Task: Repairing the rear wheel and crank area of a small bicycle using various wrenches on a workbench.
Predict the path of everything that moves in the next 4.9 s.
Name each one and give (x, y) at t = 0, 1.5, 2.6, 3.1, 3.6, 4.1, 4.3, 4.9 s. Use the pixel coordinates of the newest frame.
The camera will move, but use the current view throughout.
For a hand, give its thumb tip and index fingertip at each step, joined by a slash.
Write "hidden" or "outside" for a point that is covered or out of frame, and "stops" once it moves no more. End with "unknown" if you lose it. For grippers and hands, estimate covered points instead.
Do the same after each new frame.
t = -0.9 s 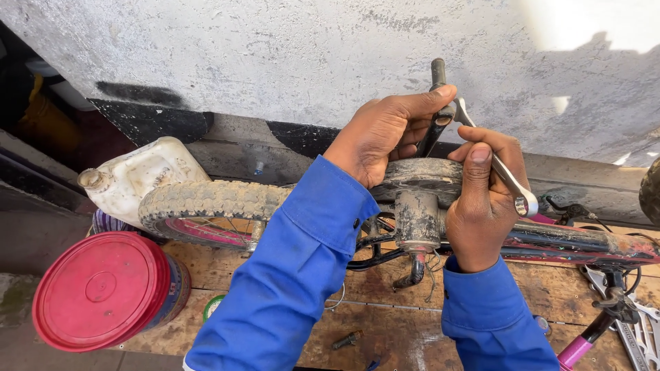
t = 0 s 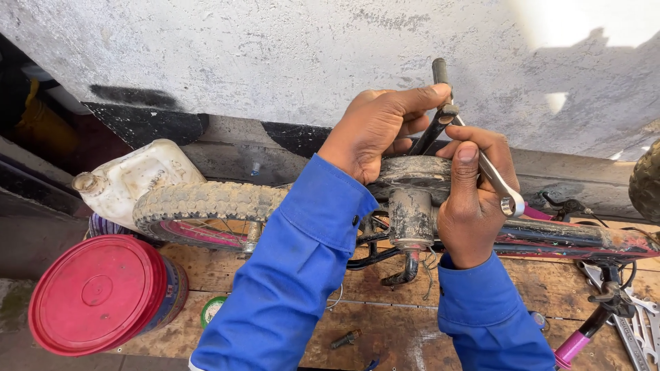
left hand: (442, 88)/(414, 110) (455, 91)/(452, 105) (450, 96)/(457, 95) (460, 94)/(462, 100) (456, 93)/(461, 96) (453, 90)/(462, 97) (461, 86)/(459, 104) (451, 89)/(461, 95)
right hand: (471, 144)/(451, 135) (487, 147)/(461, 136) (478, 144)/(465, 127) (474, 144)/(463, 128) stops

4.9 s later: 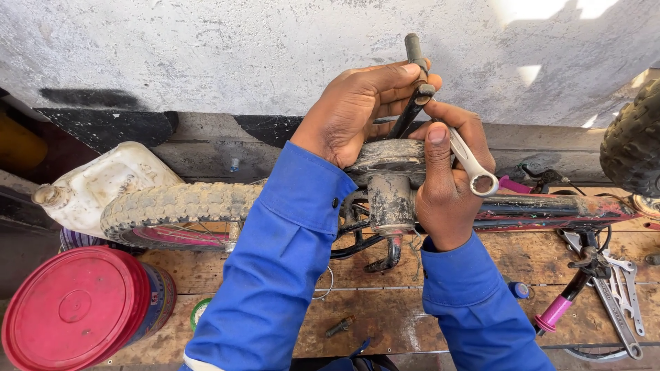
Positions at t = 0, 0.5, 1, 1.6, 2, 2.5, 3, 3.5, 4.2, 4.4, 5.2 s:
silver combination wrench: (460, 146) (461, 146) (460, 149) (461, 151) (462, 152) (465, 154) (467, 153) (516, 221) (364, 299) (345, 296) (374, 301)
dark metal pedal spindle: (415, 55) (418, 52) (414, 54) (415, 56) (414, 55) (409, 57) (316, 67) (337, 310) (323, 305) (319, 311) (338, 315)
left hand: (417, 67)/(429, 73) (434, 62)/(417, 84) (440, 64)/(381, 96) (442, 72)/(432, 90) (440, 67)/(427, 84) (435, 68)/(423, 89) (356, 87)/(354, 69) (348, 314)/(349, 317) (318, 318)/(318, 301) (314, 326)/(310, 307) (371, 322)/(356, 304)
right hand: (440, 126)/(429, 109) (441, 126)/(431, 111) (439, 127)/(429, 112) (442, 131)/(432, 115) (445, 136)/(430, 120) (450, 139)/(431, 126) (460, 145)/(438, 133) (524, 250)/(498, 217) (360, 314)/(367, 291) (351, 304)/(358, 284) (398, 313)/(396, 299)

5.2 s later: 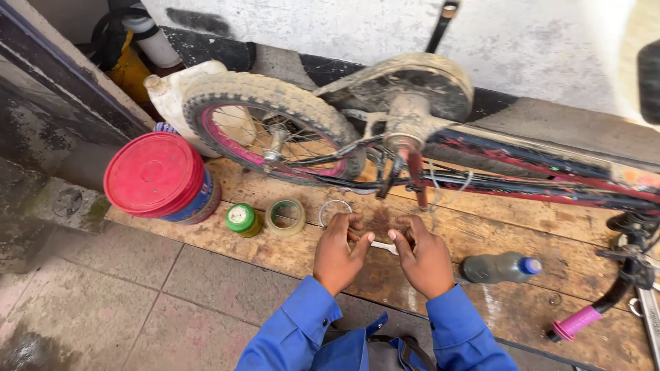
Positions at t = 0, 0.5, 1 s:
left hand: (370, 238)/(361, 222) (547, 257)/(520, 241) (653, 253)/(623, 239)
right hand: (396, 236)/(399, 227) (605, 284)/(585, 262) outside

